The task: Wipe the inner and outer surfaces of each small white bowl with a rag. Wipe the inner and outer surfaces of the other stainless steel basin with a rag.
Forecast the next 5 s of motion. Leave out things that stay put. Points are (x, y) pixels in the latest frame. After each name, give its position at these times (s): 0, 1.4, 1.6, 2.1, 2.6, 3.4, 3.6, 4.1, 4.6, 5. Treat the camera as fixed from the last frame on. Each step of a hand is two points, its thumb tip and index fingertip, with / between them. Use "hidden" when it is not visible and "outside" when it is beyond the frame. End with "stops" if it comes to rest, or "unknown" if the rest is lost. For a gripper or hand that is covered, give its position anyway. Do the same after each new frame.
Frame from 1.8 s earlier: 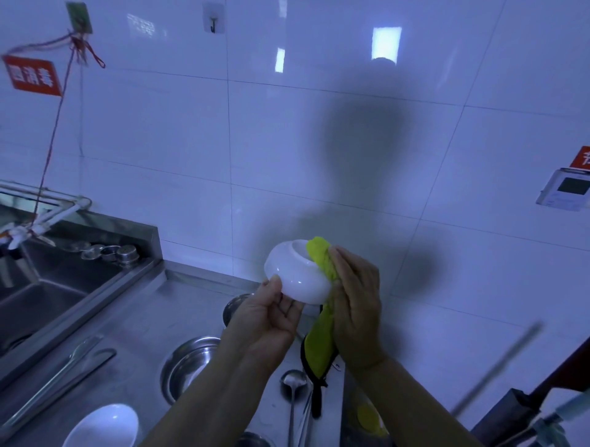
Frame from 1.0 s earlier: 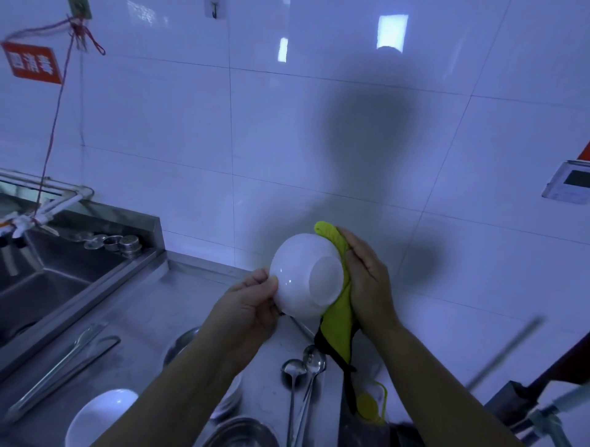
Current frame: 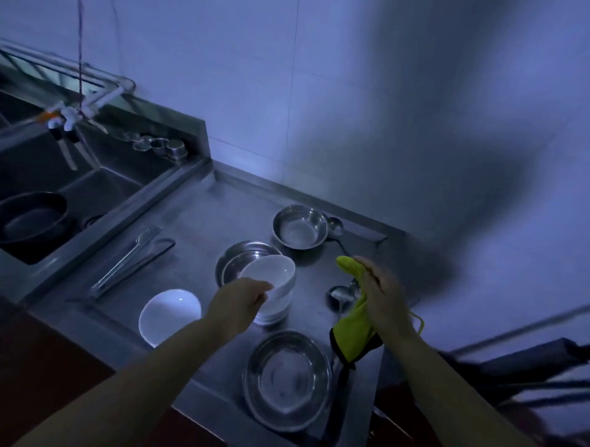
yellow-green rag with black trim: (353, 323) (345, 295) (344, 299) (337, 306) (357, 302) (395, 250) (438, 219) (447, 221) (428, 228) (435, 224)
small white bowl: (269, 277) (270, 292) stops
stainless steel basin: (301, 228) (297, 215) (297, 214) (313, 213) (349, 196) (479, 176) (480, 187) (501, 195) (504, 204) (498, 183)
left hand: (263, 291)/(271, 281) (289, 236)/(287, 239) (287, 243)/(286, 238) (284, 216)/(291, 213) (310, 197)/(318, 171) (386, 203)/(400, 207) (370, 206)/(392, 204) (395, 202)/(415, 202) (401, 222)/(422, 193) (403, 223)/(413, 206)
right hand: (363, 271)/(350, 261) (367, 261)/(360, 249) (366, 270)/(358, 255) (362, 276)/(354, 261) (382, 266)/(382, 254) (398, 245)/(396, 201) (455, 234)/(441, 209) (462, 236)/(436, 226) (434, 247)/(421, 231) (424, 238)/(420, 219)

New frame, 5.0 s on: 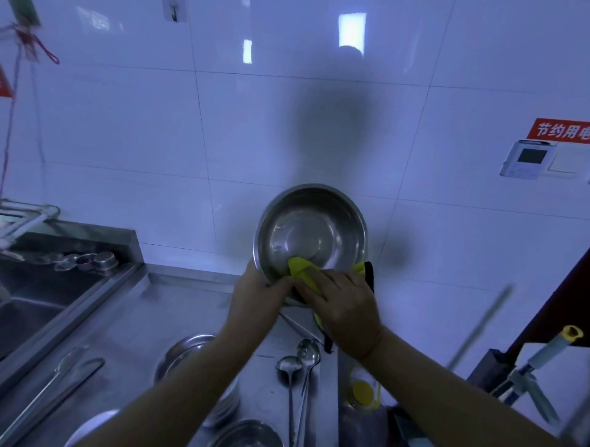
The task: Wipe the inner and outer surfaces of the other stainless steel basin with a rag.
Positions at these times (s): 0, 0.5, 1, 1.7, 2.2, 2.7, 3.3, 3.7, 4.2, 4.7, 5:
yellow-green rag with black trim: (307, 274) (316, 291) (329, 336) (293, 298) (303, 266) (297, 302) (316, 303) (329, 302) (324, 320) (338, 328) (350, 302)
stainless steel basin: (311, 241) (305, 273) (301, 274) (303, 280) (296, 291) (298, 278) (297, 276) (308, 300) (306, 314) (306, 271) (298, 263)
left hand: (285, 278)/(285, 265) (262, 272)/(275, 264) (266, 298)/(276, 273) (267, 300)/(287, 264) (260, 291)/(276, 278) (260, 288)/(270, 279) (290, 327)/(291, 318) (285, 286)/(295, 294) (273, 277)/(305, 292) (263, 275)/(292, 268) (255, 275)/(279, 265)
right hand: (303, 286)/(297, 273) (319, 298)/(310, 295) (316, 317)/(303, 299) (315, 317)/(295, 309) (320, 282)/(303, 269) (306, 306)/(292, 300) (324, 308)/(317, 310) (321, 284)/(328, 256) (321, 269)/(312, 253) (358, 293)/(367, 264) (358, 264)/(364, 232)

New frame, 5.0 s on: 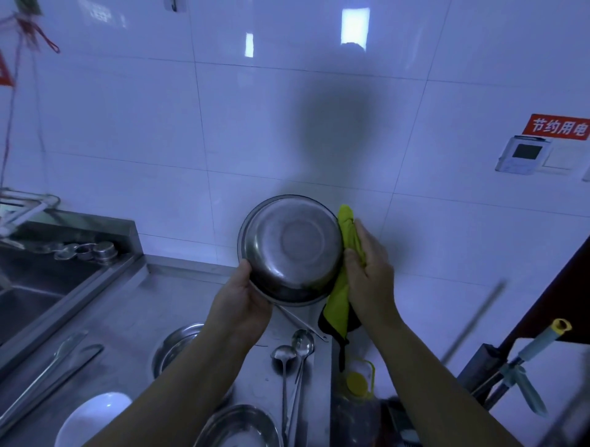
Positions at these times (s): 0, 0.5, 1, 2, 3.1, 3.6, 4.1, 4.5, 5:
yellow-green rag with black trim: (341, 288) (283, 277) (325, 277) (308, 284) (169, 289) (163, 301) (134, 307) (140, 315) (164, 294)
stainless steel basin: (291, 250) (296, 249) (297, 269) (259, 266) (119, 269) (144, 275) (150, 277) stops
left hand: (249, 260)/(273, 252) (252, 251)/(285, 253) (266, 260)/(289, 259) (218, 260)/(241, 258) (109, 276)/(123, 267) (118, 309)/(127, 296) (107, 287)/(116, 281) (115, 287)/(116, 286) (117, 278)/(125, 279)
right hand: (349, 252)/(356, 220) (293, 289)/(278, 273) (316, 236)/(303, 219) (315, 260)/(310, 244) (166, 262)/(159, 243) (160, 273)/(156, 257) (118, 284)/(124, 285) (127, 293)/(128, 276) (144, 288)/(145, 269)

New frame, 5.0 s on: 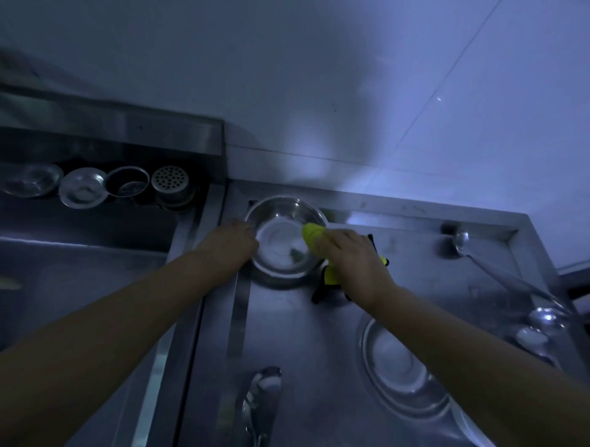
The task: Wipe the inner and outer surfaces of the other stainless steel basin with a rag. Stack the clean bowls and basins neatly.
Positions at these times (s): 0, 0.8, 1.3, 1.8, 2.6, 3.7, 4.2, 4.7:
yellow-green rag with black trim: (327, 263) outside outside outside stops
stainless steel basin: outside outside outside outside outside (295, 236) (288, 236) (285, 237)
left hand: (244, 246)/(251, 241) outside/(379, 443) outside outside outside (249, 257)/(251, 257) (242, 253)/(249, 256) (384, 319)/(382, 296)
right hand: (328, 275)/(314, 237) outside/(368, 426) outside outside outside (350, 248)/(345, 252) (338, 253)/(320, 232) (451, 300)/(435, 273)

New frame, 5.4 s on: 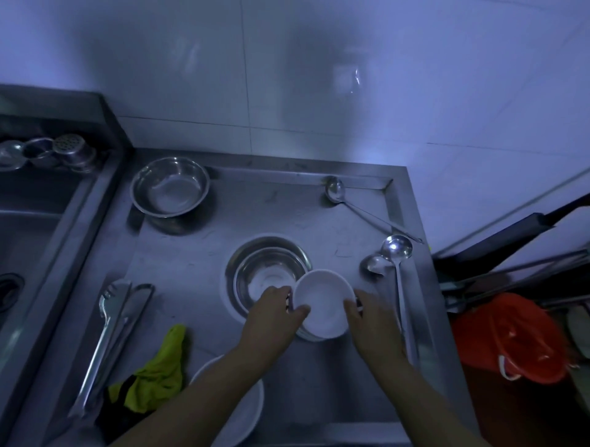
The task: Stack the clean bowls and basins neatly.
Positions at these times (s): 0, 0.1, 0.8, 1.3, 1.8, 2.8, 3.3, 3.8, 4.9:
small white bowl: (324, 303) (324, 303) (248, 240) (157, 174) (162, 176) (164, 186) stops
short stack of small white bowls: (312, 318) (312, 318) (312, 318) (312, 318) (312, 318) (312, 318) (316, 311) (285, 279) (156, 163)
left hand: (308, 305)/(295, 298) (309, 308)/(296, 299) (220, 250)/(220, 248) (132, 182)/(132, 184) (136, 178)/(137, 173) (265, 266)/(268, 249) (297, 308)/(290, 305) (259, 279)/(261, 265) (128, 163)/(135, 165)
right hand: (348, 300)/(346, 310) (345, 303)/(346, 311) (278, 234)/(277, 242) (182, 165)/(190, 173) (183, 171)/(189, 179) (315, 262)/(311, 252) (336, 305)/(339, 288) (307, 273)/(303, 261) (171, 155)/(179, 155)

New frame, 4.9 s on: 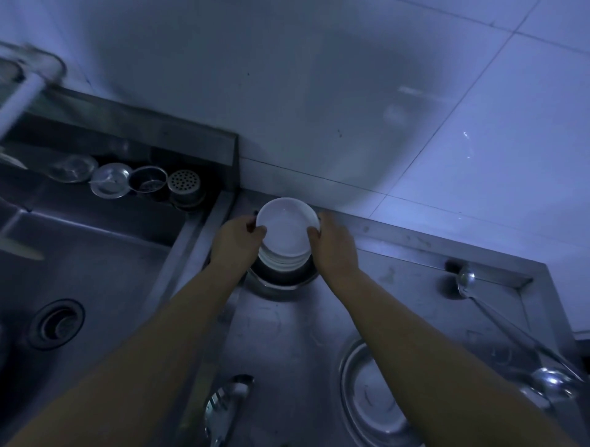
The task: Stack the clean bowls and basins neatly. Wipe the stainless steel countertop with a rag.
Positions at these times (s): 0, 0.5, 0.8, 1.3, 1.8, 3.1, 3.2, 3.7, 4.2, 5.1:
short stack of small white bowls: (287, 229) (290, 242) stops
stack of white bowls: outside outside outside outside outside (296, 206) stops
left hand: (261, 227)/(264, 228) (274, 294)/(274, 273) outside/(323, 415) outside outside (269, 192)/(268, 212) (268, 194)/(267, 216) (267, 196)/(258, 221) (235, 350)/(228, 326) outside
right hand: (312, 226)/(317, 224) (334, 279)/(335, 261) (396, 410)/(384, 386) outside outside (332, 205)/(328, 220) (330, 205)/(327, 221) (331, 207)/(324, 214) (308, 367)/(305, 369) outside

